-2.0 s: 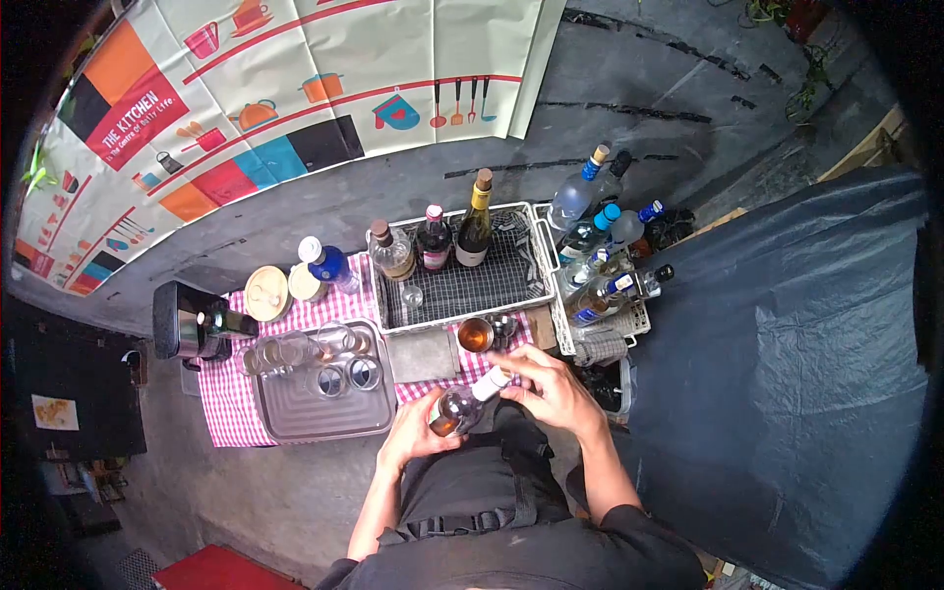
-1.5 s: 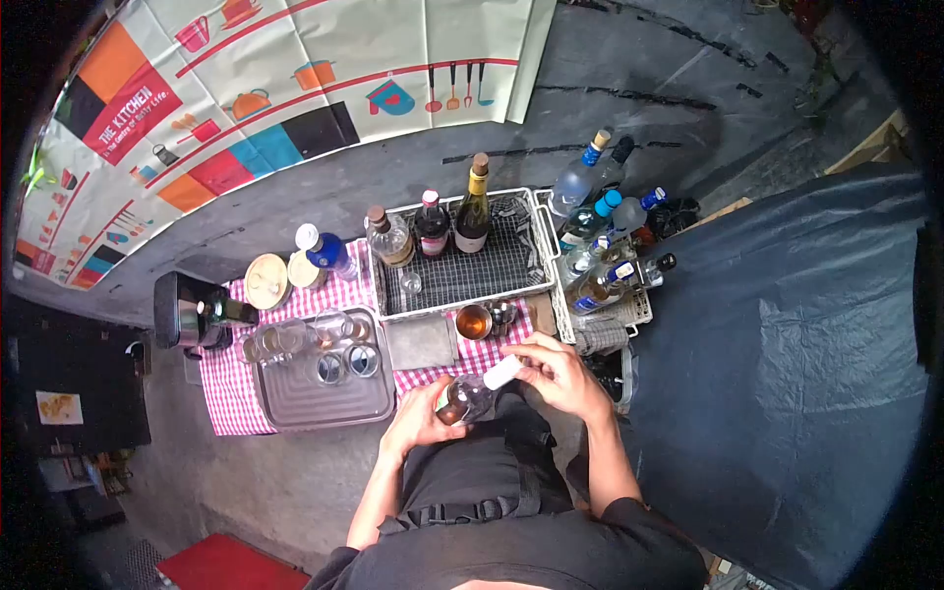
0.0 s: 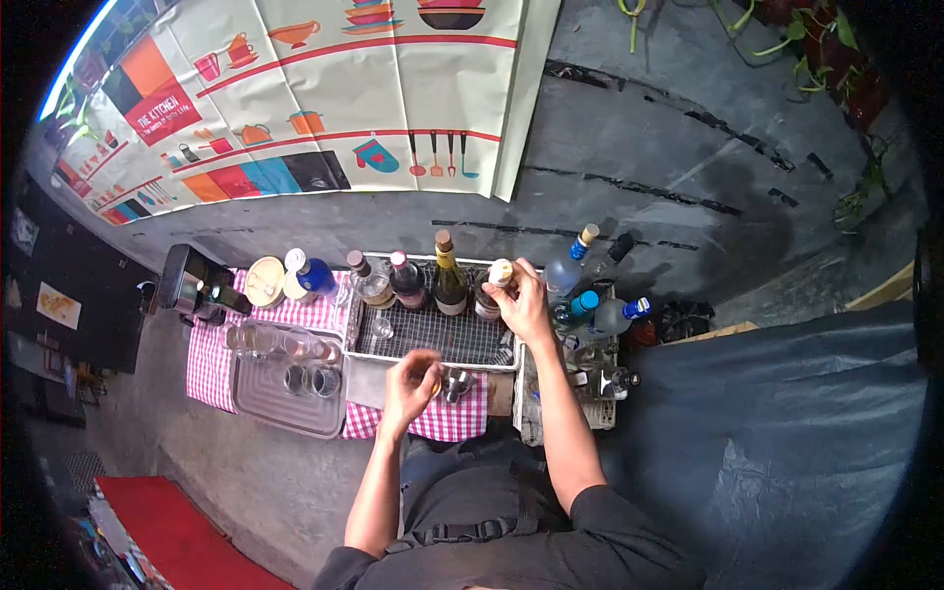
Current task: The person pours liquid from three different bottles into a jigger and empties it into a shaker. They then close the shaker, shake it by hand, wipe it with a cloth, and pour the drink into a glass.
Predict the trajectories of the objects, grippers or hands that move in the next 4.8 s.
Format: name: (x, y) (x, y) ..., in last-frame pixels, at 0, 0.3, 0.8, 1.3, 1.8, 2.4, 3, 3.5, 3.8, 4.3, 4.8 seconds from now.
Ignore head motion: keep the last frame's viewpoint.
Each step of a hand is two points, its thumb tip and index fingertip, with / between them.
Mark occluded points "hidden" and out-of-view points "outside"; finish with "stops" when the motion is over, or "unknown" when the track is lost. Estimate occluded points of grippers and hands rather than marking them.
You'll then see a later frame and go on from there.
steel shaker cup: (421, 383) (421, 383) (421, 383) (420, 384) (383, 404) (370, 446) (380, 507) (364, 568) (330, 543) (273, 491) (308, 458)
domed steel shaker lid: (457, 385) (457, 385) (457, 385) (457, 385) (457, 379) (370, 451) (386, 512) (363, 570) (327, 544) (270, 492) (308, 457)
left hand: (435, 367)/(437, 356) (396, 399)/(398, 391) (426, 412)/(400, 373) (430, 405)/(418, 370) (400, 424)/(384, 386) (391, 470)/(385, 427) (407, 520)/(409, 484) (395, 569)/(391, 535) (366, 548)/(353, 506) (301, 515)/(308, 465) (338, 486)/(321, 434)
right hand: (481, 285)/(498, 277) (478, 284)/(490, 273) (480, 284)/(496, 275) (461, 407)/(483, 390) (447, 383)/(469, 379) (379, 472)/(391, 432) (377, 517)/(401, 486) (356, 565)/(376, 537) (324, 544)/(335, 516) (274, 505)/(298, 463) (386, 394)/(414, 389)

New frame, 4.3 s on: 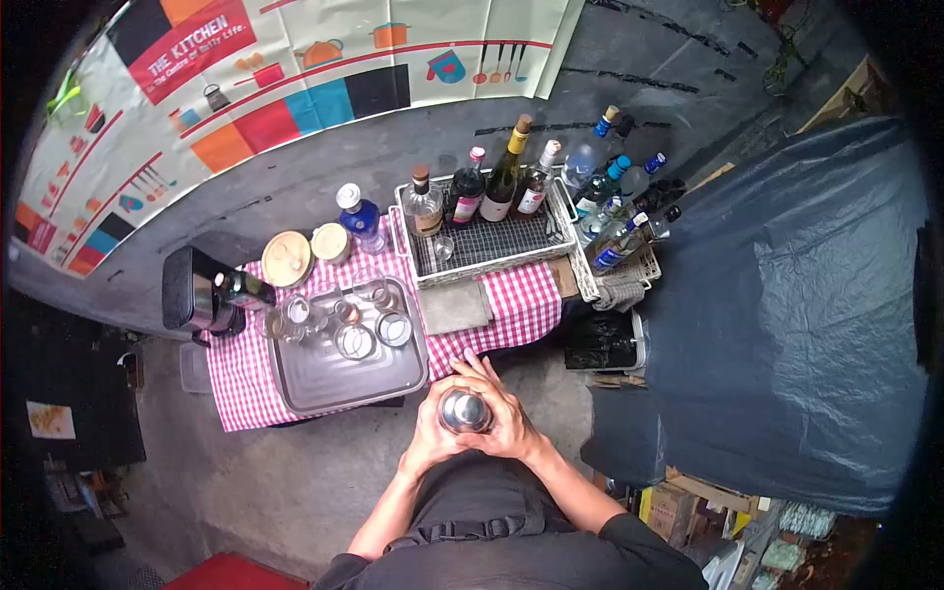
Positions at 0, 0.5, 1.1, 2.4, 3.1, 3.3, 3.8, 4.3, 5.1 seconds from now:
steel shaker cup: (460, 414) (456, 376) (526, 330) (517, 341) (444, 381) (429, 387) (420, 407) (436, 401) (461, 387)
domed steel shaker lid: (465, 410) (460, 371) (529, 324) (519, 334) (443, 375) (430, 380) (421, 401) (437, 396) (463, 379)
folded grey cloth: (454, 307) (452, 306) (540, 280) (483, 316) (445, 309) (440, 305) (446, 311) (444, 314) (456, 305)
left hand: (484, 439)/(462, 380) (486, 402)/(450, 352) (549, 351)/(507, 315) (544, 359)/(498, 323) (480, 395)/(431, 358) (464, 403)/(422, 362) (451, 427)/(417, 379) (467, 418)/(427, 377) (489, 404)/(457, 364)
right hand: (454, 443)/(459, 377) (465, 313)/(489, 299) (557, 292)/(569, 274) (492, 332)/(484, 311) (453, 342)/(447, 315) (457, 329)/(459, 309) (447, 341)/(436, 317) (456, 308)/(465, 288) (476, 427)/(428, 379)

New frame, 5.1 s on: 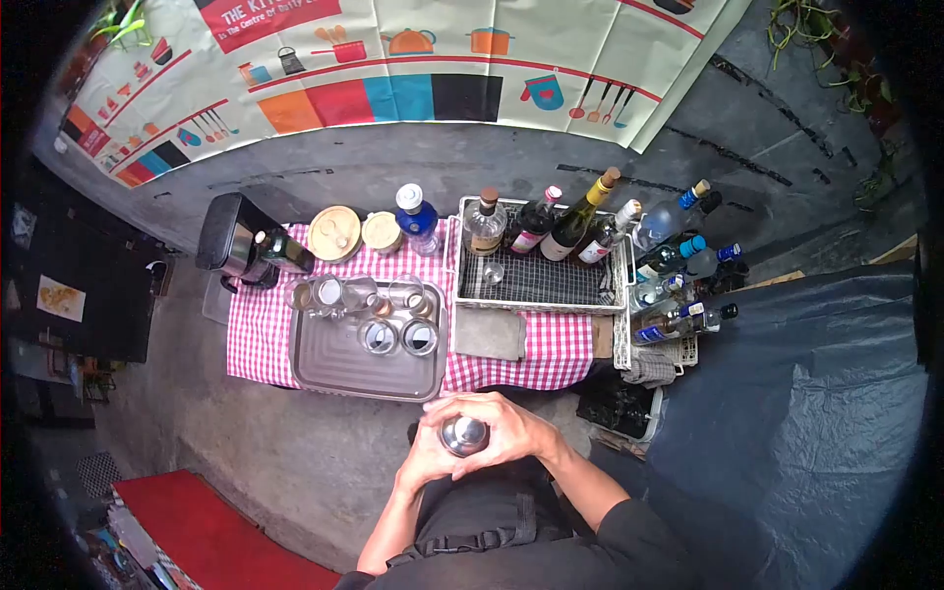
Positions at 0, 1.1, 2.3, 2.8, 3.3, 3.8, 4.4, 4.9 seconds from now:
steel shaker cup: (460, 438) (294, 535) (239, 543) (218, 516) (237, 527) (256, 537) (263, 548) (249, 528)
domed steel shaker lid: (465, 434) (303, 531) (237, 532) (224, 509) (248, 523) (273, 542) (252, 540) (254, 516)
left hand: (484, 455)/(466, 406) (326, 555)/(314, 510) (271, 554)/(259, 525) (245, 532)/(234, 499) (262, 540)/(251, 509) (287, 548)/(270, 515) (283, 551)/(273, 520) (273, 545)/(265, 513)
right hand: (460, 479)/(431, 421) (278, 550)/(275, 515) (226, 552)/(214, 526) (211, 524)/(210, 501) (234, 539)/(235, 515) (259, 562)/(254, 533) (247, 558)/(228, 535) (242, 536)/(240, 507)

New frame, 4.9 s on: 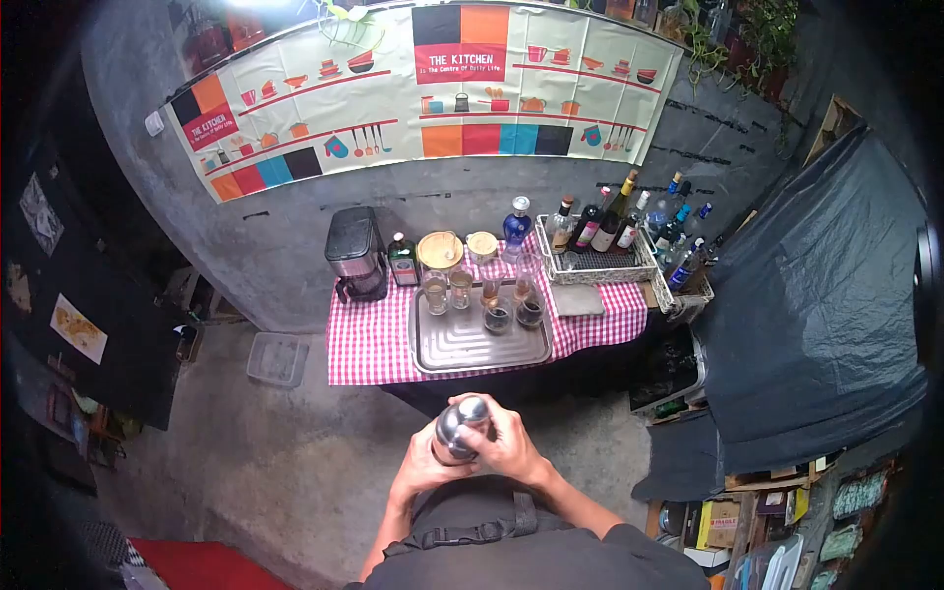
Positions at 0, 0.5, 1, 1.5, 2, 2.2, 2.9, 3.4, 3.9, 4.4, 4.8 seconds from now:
steel shaker cup: (453, 445) (446, 443) (475, 454) (475, 449) (460, 443) (483, 458) (488, 455) (493, 455) (522, 453) (558, 464) (558, 469)
domed steel shaker lid: (466, 420) (473, 437) (468, 451) (483, 430) (492, 434) (474, 457) (471, 453) (510, 429) (547, 454) (561, 445) (568, 443)
left hand: (474, 470)/(466, 428) (472, 465)/(461, 422) (481, 466)/(475, 416) (494, 473)/(493, 427) (482, 473)/(474, 424) (488, 477)/(482, 427) (493, 477)/(487, 435) (513, 477)/(507, 434) (539, 469)/(529, 429) (578, 480)/(560, 442) (573, 485)/(556, 447)
right hand: (458, 442)/(458, 403) (466, 452)/(465, 410) (467, 467)/(462, 418) (472, 460)/(471, 411) (490, 452)/(486, 410) (476, 473)/(467, 424) (475, 474)/(464, 426) (507, 448)/(500, 413) (548, 471)/(536, 428) (566, 462)/(553, 424) (573, 466)/(561, 429)

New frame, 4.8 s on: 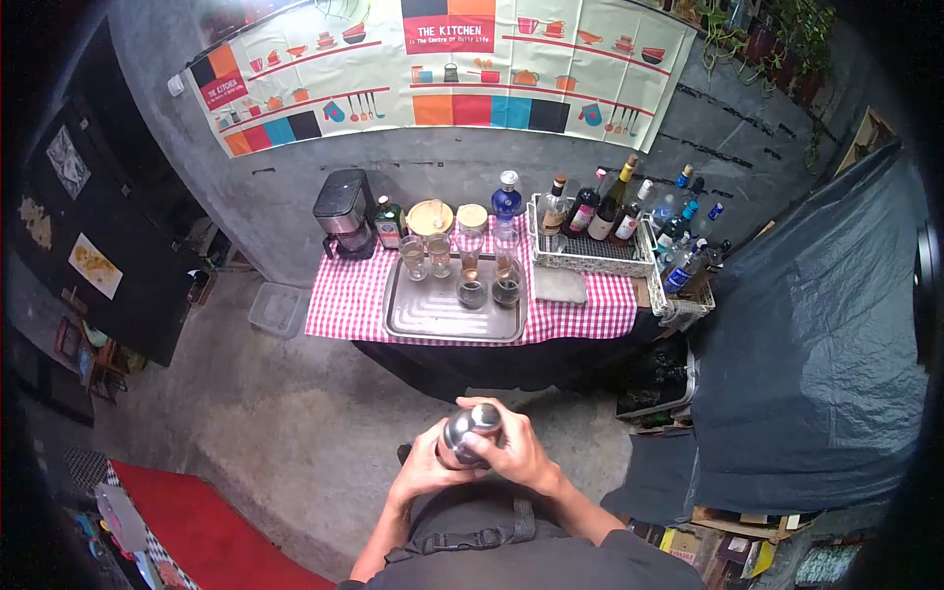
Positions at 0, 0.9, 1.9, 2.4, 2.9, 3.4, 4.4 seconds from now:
steel shaker cup: (457, 450) (405, 430) (335, 405) (323, 396) (339, 398) (374, 398) (512, 396)
domed steel shaker lid: (475, 425) (432, 431) (360, 393) (343, 401) (342, 390) (367, 391) (540, 381)
left hand: (477, 473)/(470, 428) (428, 459)/(426, 409) (346, 441)/(366, 394) (340, 431)/(353, 387) (350, 421)/(365, 379) (375, 425)/(398, 381) (522, 431)/(528, 380)
right hand: (462, 449)/(464, 407) (423, 449)/(424, 400) (340, 402)/(364, 373) (320, 403)/(337, 366) (320, 401)/(338, 358) (354, 406)/(365, 357) (538, 389)/(537, 356)

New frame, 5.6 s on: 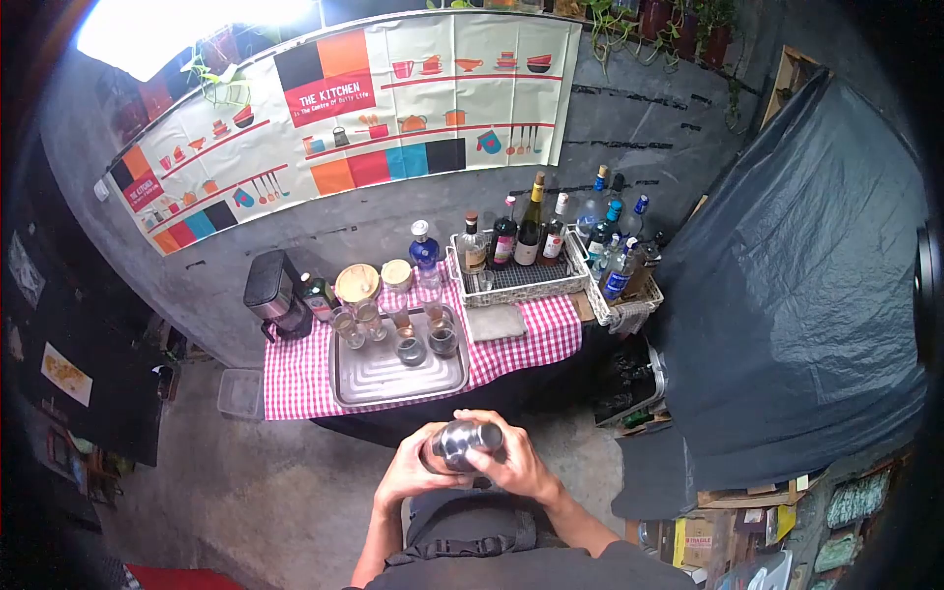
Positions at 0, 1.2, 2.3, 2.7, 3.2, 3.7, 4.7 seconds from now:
steel shaker cup: (444, 453) (293, 444) (324, 443) (346, 439) (366, 449) (358, 442) (365, 458)
domed steel shaker lid: (472, 441) (313, 445) (343, 442) (366, 439) (366, 438) (378, 426) (370, 449)
left hand: (468, 483)/(458, 431) (315, 474)/(317, 430) (346, 471)/(348, 425) (370, 467)/(372, 415) (381, 479)/(392, 431) (380, 474)/(385, 423) (374, 488)/(390, 443)
right hand: (465, 452)/(466, 412) (296, 459)/(298, 418) (328, 461)/(336, 414) (347, 460)/(358, 409) (353, 456)/(363, 410) (361, 441)/(376, 404) (353, 471)/(366, 419)

